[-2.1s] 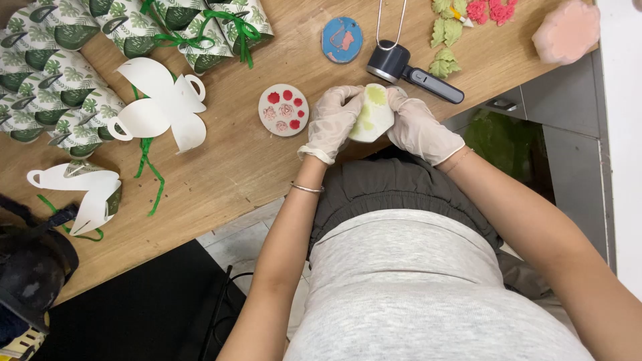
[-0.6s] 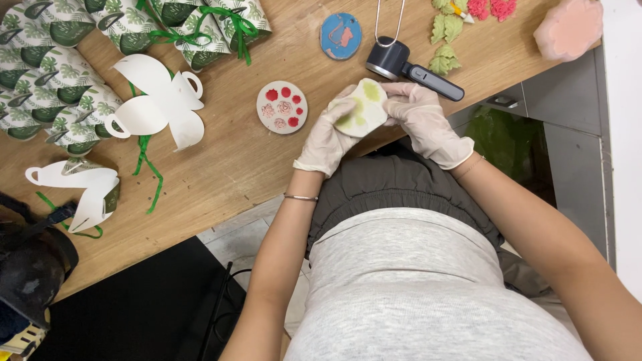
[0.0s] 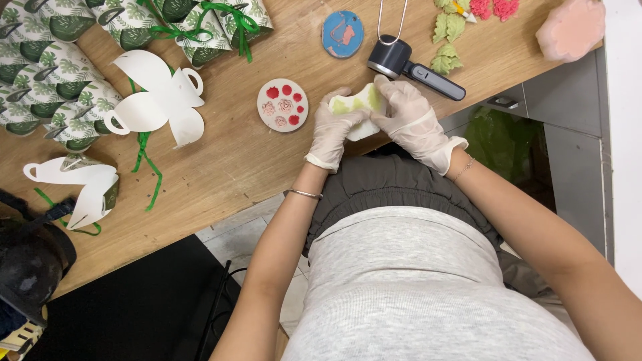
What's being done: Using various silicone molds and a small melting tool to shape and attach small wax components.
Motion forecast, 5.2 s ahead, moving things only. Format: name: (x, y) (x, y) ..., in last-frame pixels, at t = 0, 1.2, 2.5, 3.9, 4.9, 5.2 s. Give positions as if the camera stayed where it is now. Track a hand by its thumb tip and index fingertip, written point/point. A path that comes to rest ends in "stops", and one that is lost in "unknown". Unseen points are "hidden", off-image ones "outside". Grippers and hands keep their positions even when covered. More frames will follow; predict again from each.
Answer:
white silicone leaf mold: (358, 109) (359, 102) (351, 107) (352, 106) (361, 132) (364, 131)
left hand: (366, 113)/(349, 89) (362, 122)/(362, 101) (367, 129)/(363, 102) (371, 125)/(366, 108) (338, 98)/(359, 113) (356, 103)/(362, 109)
right hand: (373, 116)/(378, 78) (377, 110)/(380, 84) (373, 110)/(368, 91) (371, 96)/(368, 87) (366, 116)/(365, 92) (371, 115)/(370, 92)

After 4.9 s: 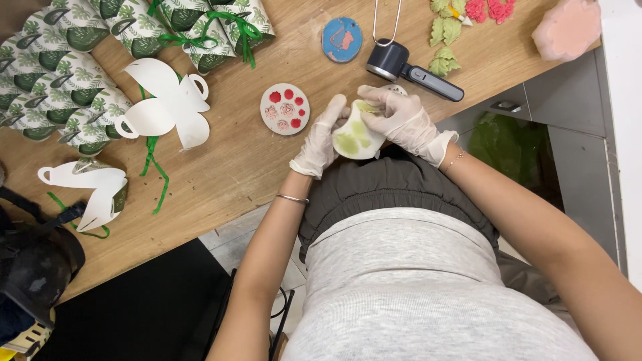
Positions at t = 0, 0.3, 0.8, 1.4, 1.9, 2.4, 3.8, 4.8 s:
white silicone leaf mold: (358, 131) (362, 131) (364, 127) (341, 97) (333, 97) stops
light green wax leaf: (367, 107) (372, 105) (376, 94) (420, 97) (426, 109) (415, 86) (414, 96) (403, 99)
left hand: (336, 100)/(357, 114) (354, 105)/(361, 111) (354, 101)/(363, 109) (345, 68)/(326, 82) (413, 98)/(425, 96) (396, 95)/(398, 78) (396, 114)/(398, 81) (401, 114)/(397, 78)
right hand: (364, 116)/(363, 93) (368, 115)/(367, 93) (384, 101)/(370, 89) (438, 108)/(407, 91) (438, 93)/(416, 102) (452, 62)/(437, 61) (435, 82)/(418, 80) (421, 85)/(407, 86)

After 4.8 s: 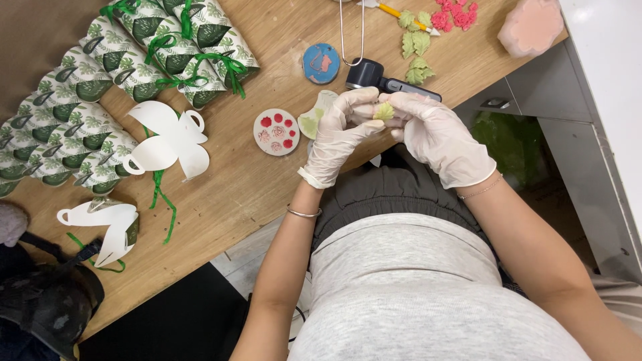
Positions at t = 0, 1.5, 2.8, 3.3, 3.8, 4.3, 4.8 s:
light green wax leaf: (383, 111) (374, 101) (395, 103) (393, 103) (392, 103) (395, 112) (390, 105)
dark navy handheld blower tool: (380, 82) (423, 97) (434, 102) (433, 104) (429, 108) (431, 106) (434, 105)
left hand: (383, 125)/(375, 92) (356, 90)/(371, 84) (384, 97)/(394, 92) (387, 102)/(390, 95) (381, 100)/(387, 95) (387, 103)/(393, 97) (379, 99)/(387, 95)
right hand: (397, 96)/(385, 99) (430, 115)/(448, 81) (428, 124)/(443, 106) stops

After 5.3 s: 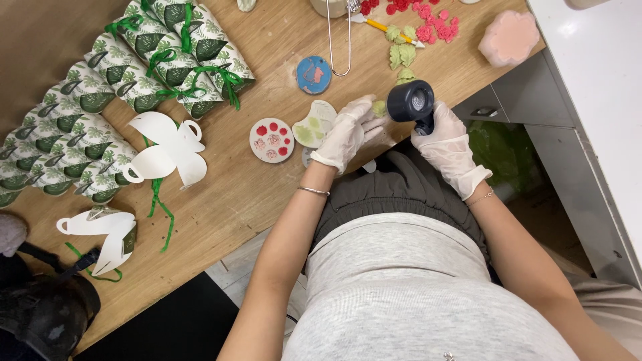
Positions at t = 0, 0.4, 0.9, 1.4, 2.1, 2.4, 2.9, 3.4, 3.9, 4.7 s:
left hand: (365, 104)/(374, 96) (370, 105)/(375, 95) (384, 117)/(373, 85) (385, 126)/(377, 88) stops

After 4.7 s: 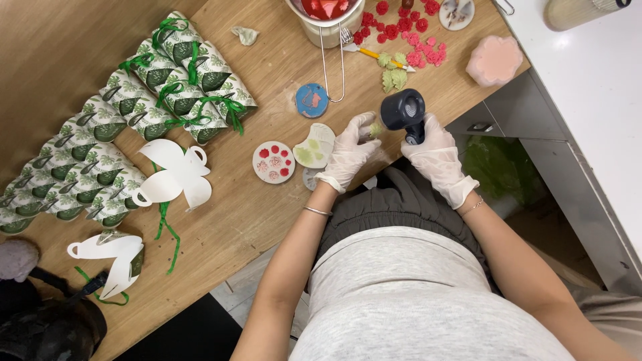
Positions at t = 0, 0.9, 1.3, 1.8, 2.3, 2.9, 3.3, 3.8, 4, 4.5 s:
dark navy handheld blower tool: (408, 117) (411, 118) (410, 119) (405, 123) (401, 126) (399, 130) (406, 124) (405, 124) (411, 120) (405, 125)

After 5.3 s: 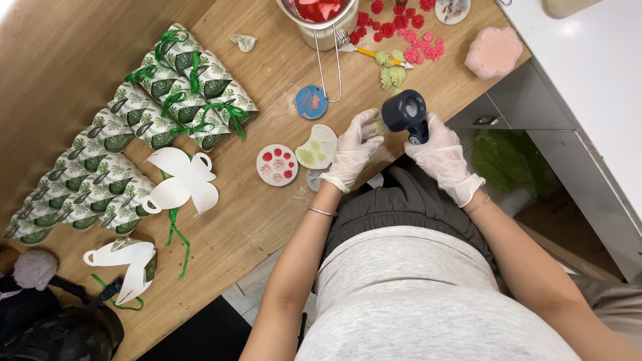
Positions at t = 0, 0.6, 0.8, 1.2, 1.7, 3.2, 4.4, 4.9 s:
white silicone leaf mold: (318, 147) (318, 147) (318, 147) (318, 147) (318, 147) (318, 147) (318, 147) (338, 122)
light green wax leaf: (378, 126) (378, 121) (379, 121) (408, 108) (437, 73) (384, 99) stops
dark navy handheld blower tool: (410, 118) (414, 116) (414, 116) (440, 109) (454, 100) (474, 86) (469, 56) (414, 87)
left hand: (380, 140)/(374, 111) (379, 134)/(372, 110) (379, 133)/(372, 109) (401, 123)/(394, 99) (422, 102)/(424, 78) (497, 133)/(505, 116) (345, 182)/(331, 179) (333, 132)/(332, 143)
right hand: (408, 141)/(421, 125) (410, 139)/(421, 122) (410, 140)/(420, 120) (429, 134)/(439, 117) (446, 120)/(454, 108) (444, 113)/(455, 100) (462, 86)/(477, 68) (411, 114)/(424, 102)

